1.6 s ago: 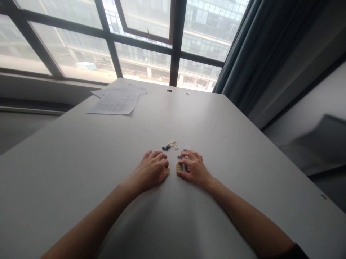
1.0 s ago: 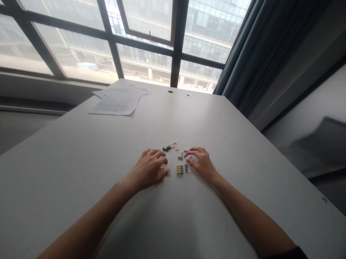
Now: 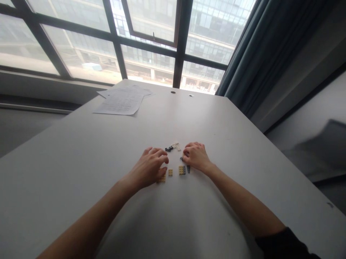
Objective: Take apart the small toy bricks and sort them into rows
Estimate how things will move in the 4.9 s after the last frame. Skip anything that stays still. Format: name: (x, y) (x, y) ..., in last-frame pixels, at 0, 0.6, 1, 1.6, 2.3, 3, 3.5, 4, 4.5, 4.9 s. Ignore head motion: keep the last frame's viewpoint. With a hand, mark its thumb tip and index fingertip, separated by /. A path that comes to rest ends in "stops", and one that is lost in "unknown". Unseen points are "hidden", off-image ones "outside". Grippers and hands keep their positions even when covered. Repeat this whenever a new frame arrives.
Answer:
small tan brick: (184, 155) (179, 156) (173, 173) stops
left hand: (166, 167)/(168, 166) (165, 168)/(168, 165) (169, 176)/(170, 170) (169, 174)/(172, 172) (159, 147)/(157, 142) (151, 147)/(150, 143) (160, 157)/(160, 157) (174, 174)/(180, 171) (165, 159)/(167, 154) (161, 156)/(163, 154)
right hand: (184, 156)/(183, 156) (180, 157)/(179, 154) (176, 176)/(173, 172) (176, 174)/(174, 171) (198, 151)/(198, 147) (193, 171)/(193, 163) (184, 177)/(184, 165) (183, 176)/(183, 165) (189, 167)/(189, 156) (195, 161)/(194, 156)

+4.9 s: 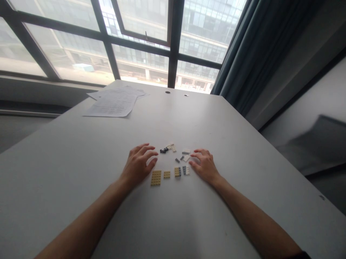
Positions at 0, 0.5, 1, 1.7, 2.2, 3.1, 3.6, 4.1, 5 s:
smooth white tile: (187, 158) (187, 158) (187, 158) (190, 155) (192, 155) (187, 185) (187, 183) stops
left hand: (156, 158)/(158, 156) (164, 157)/(165, 155) (174, 153)/(182, 153) (170, 157)/(179, 152) (178, 156)/(179, 150) (180, 194)/(182, 191) (182, 195)/(186, 190) stops
right hand: (191, 161)/(190, 156) (190, 158)/(191, 155) (190, 157)/(189, 153) (190, 157)/(190, 150) (191, 155)/(192, 151) (191, 192)/(188, 187) (192, 189)/(189, 190) (192, 189)/(189, 187) (193, 187)/(190, 184)

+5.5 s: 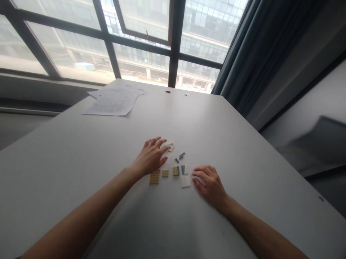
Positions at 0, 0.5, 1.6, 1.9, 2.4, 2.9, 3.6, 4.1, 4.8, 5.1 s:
white studded plate: hidden hidden (179, 162) (182, 166) (193, 166) (189, 169) stops
left hand: (165, 156)/(171, 148) (169, 150)/(173, 146) (182, 165)/(182, 159) (183, 171)/(182, 163) (182, 173)/(184, 169) (185, 185)/(187, 176) (186, 185)/(188, 176) (164, 151)/(163, 147) (168, 145)/(168, 144) (167, 142)/(168, 139)
right hand: (195, 178)/(192, 177) (194, 178)/(192, 176) (185, 171)/(185, 159) (186, 172)/(183, 164) (197, 168)/(194, 162) (193, 172)/(190, 165) (192, 173)/(189, 165) (195, 163)/(194, 159) (195, 163)/(193, 160) (192, 164)/(189, 159)

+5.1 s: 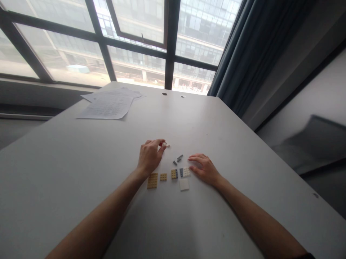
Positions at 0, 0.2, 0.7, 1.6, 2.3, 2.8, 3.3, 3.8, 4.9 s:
long gray brick: (180, 156) (180, 156) (180, 156) (180, 156) (180, 156) (180, 156) (177, 153) (178, 150) (191, 160)
small white brick: (164, 144) (172, 148) (182, 159) (186, 162) (186, 164) hidden hidden hidden (185, 164)
left hand: (165, 145)/(165, 142) (171, 151)/(173, 146) (181, 161)/(182, 157) (159, 148)/(159, 149) (170, 161)/(175, 161) (152, 148)/(156, 145) (156, 154)/(159, 150) stops
right hand: (191, 167)/(187, 161) (188, 161)/(186, 156) (184, 160)/(184, 160) (187, 160)/(184, 161) (187, 157)/(183, 157) (180, 155)/(179, 153) (176, 155)/(174, 152) (177, 152)/(176, 147) (192, 164)/(188, 156)

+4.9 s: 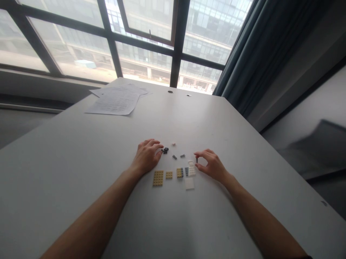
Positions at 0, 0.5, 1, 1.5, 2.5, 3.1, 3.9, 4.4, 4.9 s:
long gray brick: (197, 160) (200, 161) (196, 161) (183, 172) stops
left hand: (162, 151)/(164, 148) (162, 151)/(164, 148) (162, 151)/(164, 148) (162, 152)/(164, 148) (162, 152)/(164, 148) (163, 154)/(168, 149) (171, 159)/(176, 162) (164, 155)/(170, 157) (169, 160)/(169, 161)
right hand: (197, 164)/(194, 155) (203, 165)/(200, 154) (198, 165)/(195, 157) (186, 176)/(182, 166) (192, 164)/(189, 159) (191, 161)/(187, 157) (182, 156)/(179, 155) (187, 157)/(180, 155) (183, 160)/(182, 160)

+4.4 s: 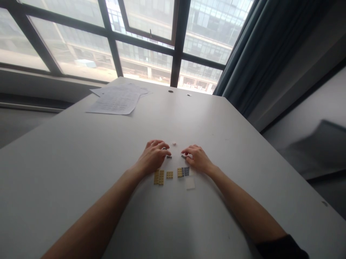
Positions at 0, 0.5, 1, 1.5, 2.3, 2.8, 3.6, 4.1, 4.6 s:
short gray brick: (169, 157) (173, 161) (175, 160) (176, 161) (178, 186) (180, 187) (181, 184) stops
short gray brick: (183, 156) (180, 158) (178, 160) (178, 160) (182, 186) (182, 187) (183, 184) stops
left hand: (165, 154)/(171, 157) (169, 160)/(170, 161) (172, 163)/(175, 160) (173, 165)/(175, 163) (179, 193)/(182, 182) (181, 188)/(177, 190) (169, 180)/(168, 176) (160, 184)/(160, 170) (161, 183)/(162, 168)
right hand: (188, 157)/(181, 154) (183, 160)/(182, 160) (180, 162)/(178, 157) (180, 161)/(177, 158) (185, 189)/(182, 184) (184, 191)/(182, 189) (185, 186)/(184, 183) (189, 181)/(187, 180) (193, 177)/(191, 175)

